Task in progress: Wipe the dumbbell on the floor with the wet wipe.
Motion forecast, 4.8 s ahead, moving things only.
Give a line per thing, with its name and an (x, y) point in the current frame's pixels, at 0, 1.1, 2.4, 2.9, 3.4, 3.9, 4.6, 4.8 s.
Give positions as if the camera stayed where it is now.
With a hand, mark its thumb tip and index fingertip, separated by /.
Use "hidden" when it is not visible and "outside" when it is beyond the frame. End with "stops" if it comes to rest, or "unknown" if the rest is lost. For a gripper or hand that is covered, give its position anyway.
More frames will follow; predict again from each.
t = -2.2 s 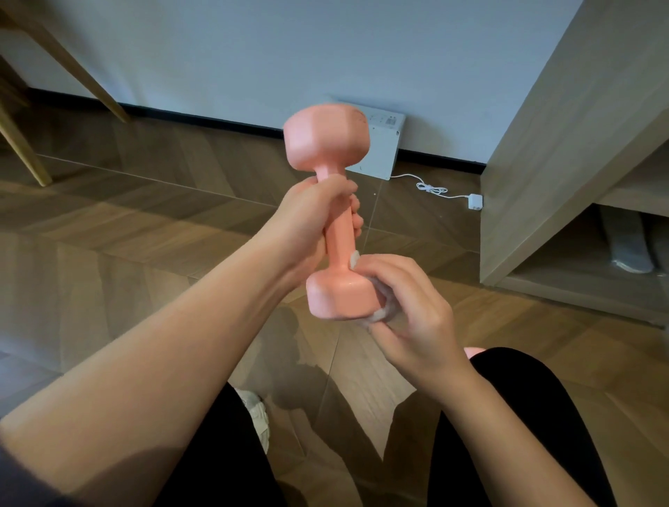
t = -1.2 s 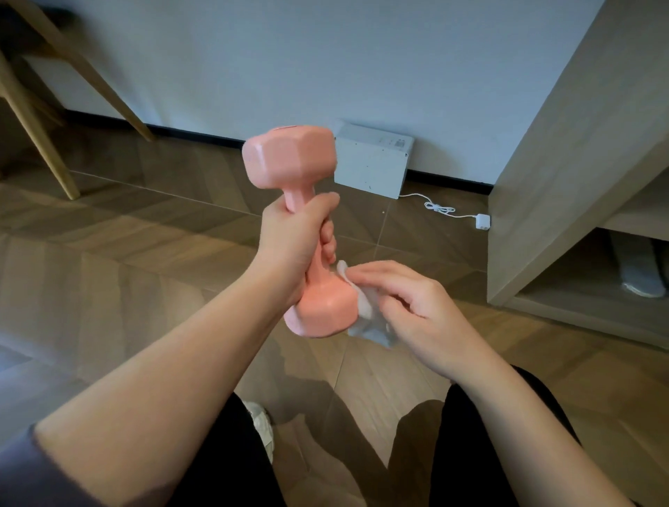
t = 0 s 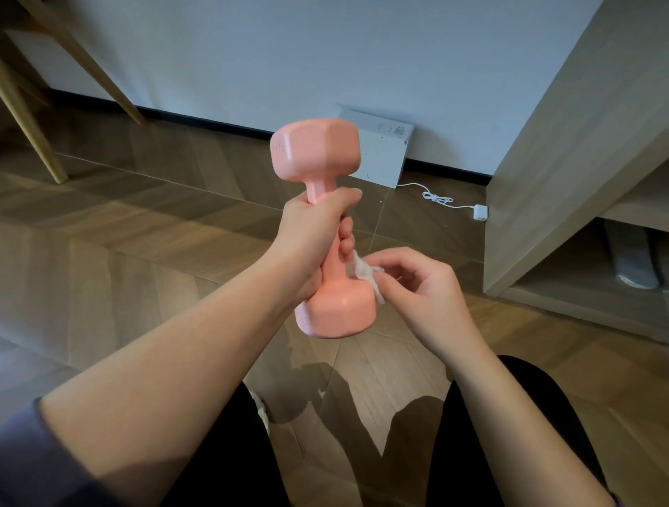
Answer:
pink dumbbell: (327, 230) (334, 221) (400, 219) (414, 240) (417, 266) (393, 282) (380, 275) (394, 276)
white wet wipe: (365, 275) (371, 271) (426, 261) (433, 277) (443, 301) (420, 312) (408, 315) (420, 299)
left hand: (359, 196)/(342, 211) (361, 190)/(352, 197) (410, 168)/(417, 190) (423, 191)/(429, 211) (431, 229)/(436, 236) (427, 245)/(404, 262) (408, 236)/(389, 250) (412, 244)/(407, 251)
right hand: (376, 275)/(363, 260) (349, 321)/(356, 264) (406, 295)/(412, 245) (431, 323)/(421, 268) (423, 364)/(437, 315) (404, 366)/(406, 318) (406, 361)/(402, 324) (394, 357)/(412, 308)

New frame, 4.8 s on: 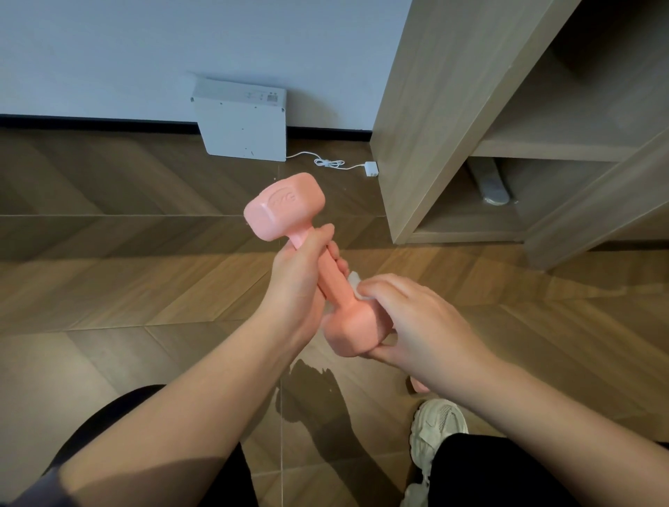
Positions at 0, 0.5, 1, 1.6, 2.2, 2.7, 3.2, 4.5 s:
pink dumbbell: (323, 269) (325, 257) (318, 260) (324, 262) (314, 259) (325, 280) (309, 308) (313, 320)
white wet wipe: (355, 284) (360, 293) (347, 287) (324, 315) (367, 303) (387, 333) (415, 247) (366, 266)
left hand: (333, 230)/(330, 239) (339, 224)/(334, 225) (307, 219)/(327, 222) (323, 219)/(330, 223) (319, 211)/(324, 222) (350, 220)/(322, 247) (352, 271)/(327, 295) (350, 294)/(341, 303)
right hand: (349, 352)/(350, 295) (367, 339)/(359, 300) (374, 331)/(343, 294) (366, 327)/(325, 320) (378, 303)/(349, 292) (366, 312)/(326, 318) (428, 236)/(411, 234) (379, 265)/(356, 232)

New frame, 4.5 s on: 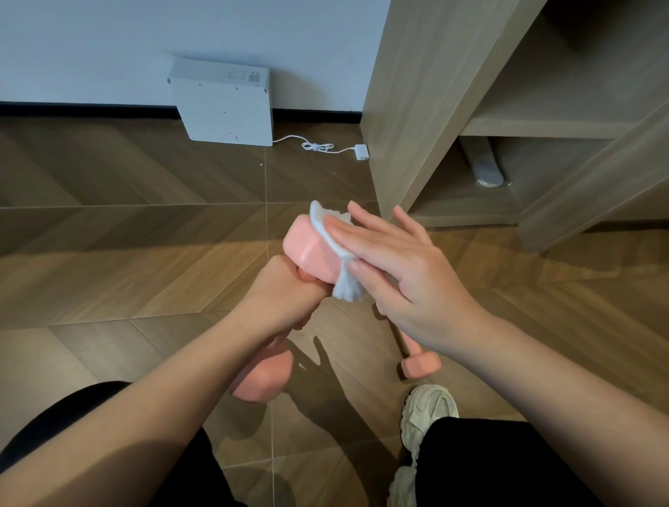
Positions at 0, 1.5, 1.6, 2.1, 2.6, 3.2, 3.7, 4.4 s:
pink dumbbell: (290, 312) (298, 320) (294, 320) (296, 321) (292, 317) (280, 303) (272, 306) (285, 290)
white wet wipe: (341, 254) (367, 256) (368, 259) (345, 269) (372, 264) (359, 268) (354, 303) (361, 305)
left hand: (328, 284)/(319, 293) (357, 287)/(337, 291) (350, 285)/(331, 292) (336, 293)/(324, 306) (341, 287)/(329, 293) (328, 293)/(318, 299) (311, 296)/(301, 303) (309, 287)/(325, 277)
right hand: (354, 253)/(329, 218) (363, 235)/(334, 215) (364, 238)/(335, 218) (358, 247)/(330, 217) (366, 240)/(368, 275) (351, 246)/(320, 225) (347, 267)/(319, 259) (327, 333)/(328, 273)

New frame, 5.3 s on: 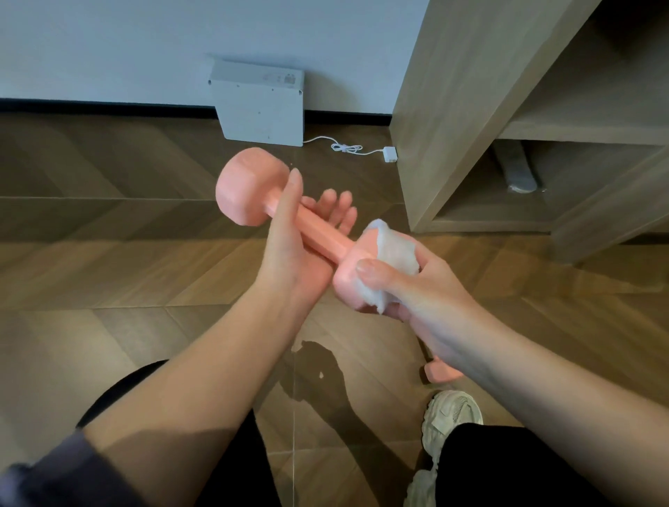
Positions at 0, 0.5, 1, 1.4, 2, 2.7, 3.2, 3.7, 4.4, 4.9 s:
pink dumbbell: (311, 229) (284, 236) (281, 237) (284, 231) (280, 242) (285, 249) (277, 236) (275, 251) (271, 238) (276, 236)
white wet wipe: (392, 256) (366, 269) (360, 270) (372, 278) (377, 249) (352, 266) (363, 253) (315, 264) (329, 236) (332, 251)
left hand: (307, 172)/(317, 201) (291, 195)/(281, 216) (293, 198)/(280, 217) (296, 188)/(278, 214) (290, 195)/(282, 215) (287, 196)/(284, 223) (267, 189)/(270, 216) (275, 200)/(274, 227) (277, 197)/(267, 216) (282, 195)/(270, 216)
right hand: (354, 270)/(367, 231) (335, 286)/(348, 234) (357, 272)/(342, 241) (347, 292)/(331, 249) (384, 246)/(368, 250) (362, 274)/(346, 264) (324, 308)/(338, 246) (324, 316)/(310, 262) (355, 281)/(333, 234) (361, 286)/(337, 247)

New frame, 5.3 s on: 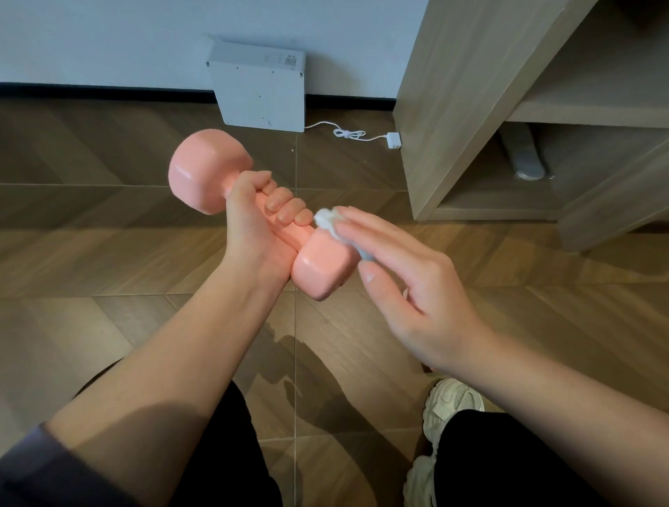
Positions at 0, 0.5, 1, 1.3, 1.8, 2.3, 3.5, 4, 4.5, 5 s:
pink dumbbell: (271, 217) (283, 203) (270, 229) (270, 219) (270, 220) (275, 228) (266, 215) (285, 210) (262, 226) (261, 221)
white wet wipe: (333, 224) (377, 229) (315, 226) (356, 236) (360, 238) (353, 239) (335, 218) (344, 196) (310, 249) (314, 232)
left hand: (278, 177)/(264, 197) (287, 157)/(284, 180) (270, 179)/(267, 202) (271, 175)/(266, 197) (274, 179)/(263, 199) (279, 186)/(267, 206) (268, 175)/(258, 193) (278, 155)/(293, 183) (261, 180)/(255, 202) (262, 175)/(250, 197)
right hand: (362, 257)/(339, 221) (324, 284)/(358, 207) (325, 293)/(327, 222) (320, 284)/(333, 210) (355, 256)/(346, 201) (366, 244)/(358, 226) (328, 289)/(339, 214) (331, 284)/(349, 196) (315, 303)/(315, 237) (314, 294)/(317, 221)

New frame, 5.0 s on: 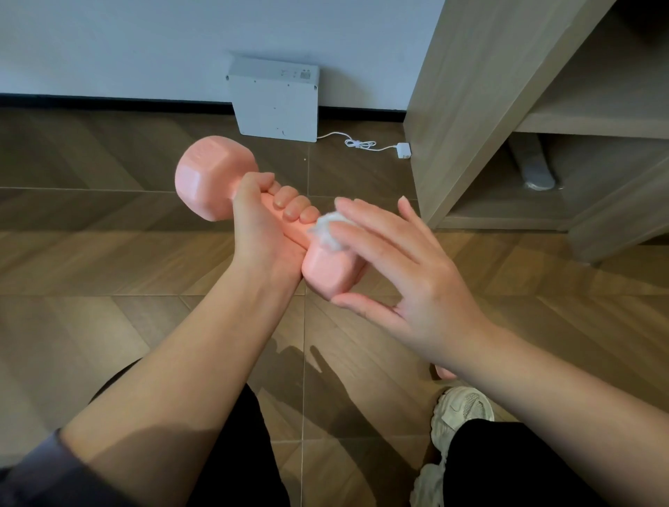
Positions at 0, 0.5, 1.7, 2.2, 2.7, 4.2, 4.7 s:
pink dumbbell: (279, 221) (286, 218) (290, 206) (289, 228) (289, 227) (314, 256) (327, 268)
white wet wipe: (330, 230) (344, 220) (369, 211) (335, 238) (347, 227) (387, 246) (387, 239)
left hand: (281, 178)/(270, 198) (288, 175)/(277, 196) (292, 166)/(284, 190) (291, 178)/(290, 202) (291, 183)/(282, 204) (338, 215)/(331, 226) (369, 246)/(351, 238)
right hand: (329, 289)/(333, 220) (342, 283)/(348, 208) (327, 293)/(363, 202) (342, 281)/(335, 225) (348, 263)/(329, 233) (392, 236)/(389, 231) (383, 240)/(386, 227)

